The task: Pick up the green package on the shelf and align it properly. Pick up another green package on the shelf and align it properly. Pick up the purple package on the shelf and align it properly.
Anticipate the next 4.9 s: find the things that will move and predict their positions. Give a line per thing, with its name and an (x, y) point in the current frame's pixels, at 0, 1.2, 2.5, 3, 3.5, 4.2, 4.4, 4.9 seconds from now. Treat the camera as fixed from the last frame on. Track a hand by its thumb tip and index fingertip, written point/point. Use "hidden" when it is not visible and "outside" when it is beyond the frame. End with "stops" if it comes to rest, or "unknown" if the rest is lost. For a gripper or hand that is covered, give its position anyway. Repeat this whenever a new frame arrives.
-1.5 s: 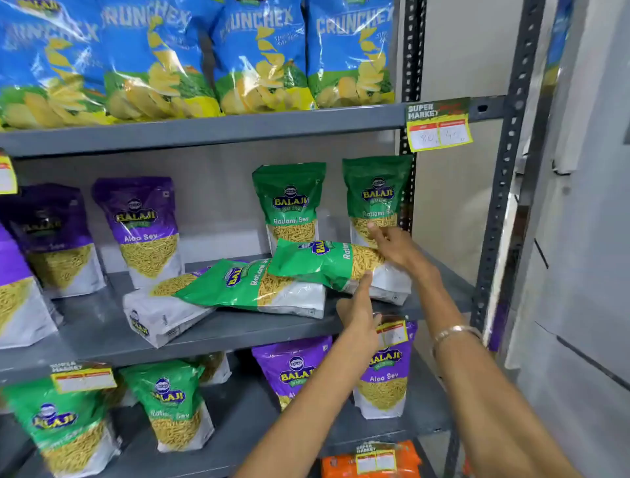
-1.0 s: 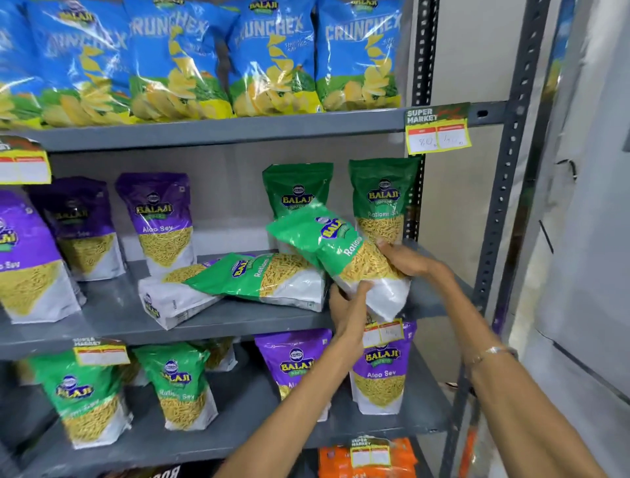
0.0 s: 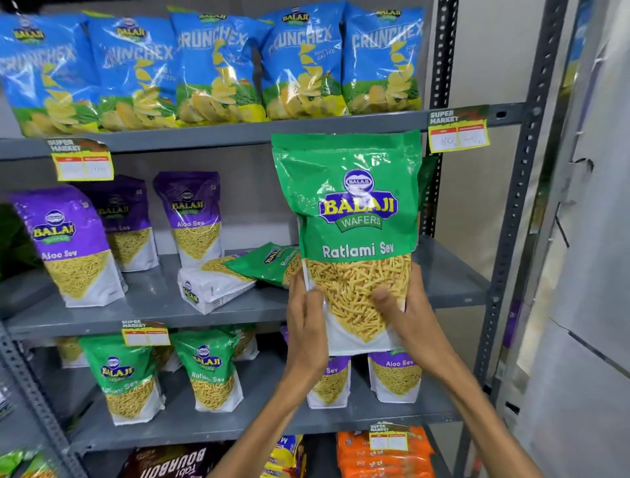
green Ratlami Sev pouch: (350, 242) (416, 223) stops
green Ratlami Sev pouch: (270, 265) (270, 265) (278, 244) (275, 246) (327, 236) (331, 226) stops
purple Aloo Sev pouch: (219, 279) (219, 279) (219, 279) (219, 279) (219, 279) (219, 279) (233, 271) (228, 277)
left hand: (319, 286)/(329, 263) (376, 258)/(359, 237) (270, 292)/(262, 268) (258, 299)/(251, 266) (318, 269)/(304, 247) (285, 283)/(277, 263) (216, 263)/(214, 252) (204, 276)/(201, 281)
right hand: (381, 288)/(382, 260) (423, 245)/(431, 244) (294, 293)/(320, 265) (288, 305)/(317, 269) (331, 263)/(350, 249) (341, 275)/(345, 275) (269, 275)/(276, 295) (231, 269)/(254, 278)

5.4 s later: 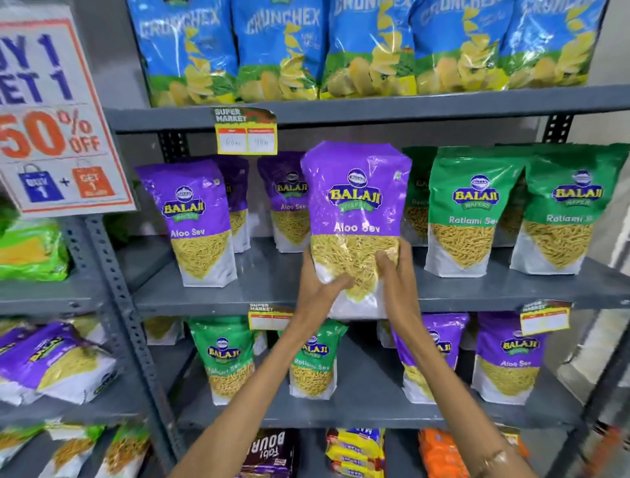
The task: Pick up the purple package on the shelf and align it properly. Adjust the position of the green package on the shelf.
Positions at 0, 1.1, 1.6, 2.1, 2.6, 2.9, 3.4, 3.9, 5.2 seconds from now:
green Ratlami Sev pouch: (565, 211) (565, 211) (565, 211) (565, 211) (565, 211) (565, 211) (565, 211) (565, 211) (547, 215)
green Ratlami Sev pouch: (470, 214) (470, 214) (470, 214) (470, 214) (470, 214) (470, 214) (466, 215) (453, 217) (444, 218)
purple Aloo Sev pouch: (355, 231) (308, 228) (292, 223) stops
left hand: (351, 282)/(330, 247) (307, 282)/(291, 248) (291, 276)/(275, 244) (282, 286)/(276, 258) (290, 285)/(270, 256) (317, 283)/(301, 271) (475, 275)/(432, 240) (443, 284)/(435, 256) (532, 272)/(506, 248)
right hand: (378, 255)/(380, 239) (320, 267)/(332, 238) (297, 269)/(315, 246) (300, 276)/(316, 252) (296, 279)/(321, 248) (376, 295)/(367, 296) (473, 262)/(494, 243) (472, 270)/(479, 242) (556, 266)/(575, 244)

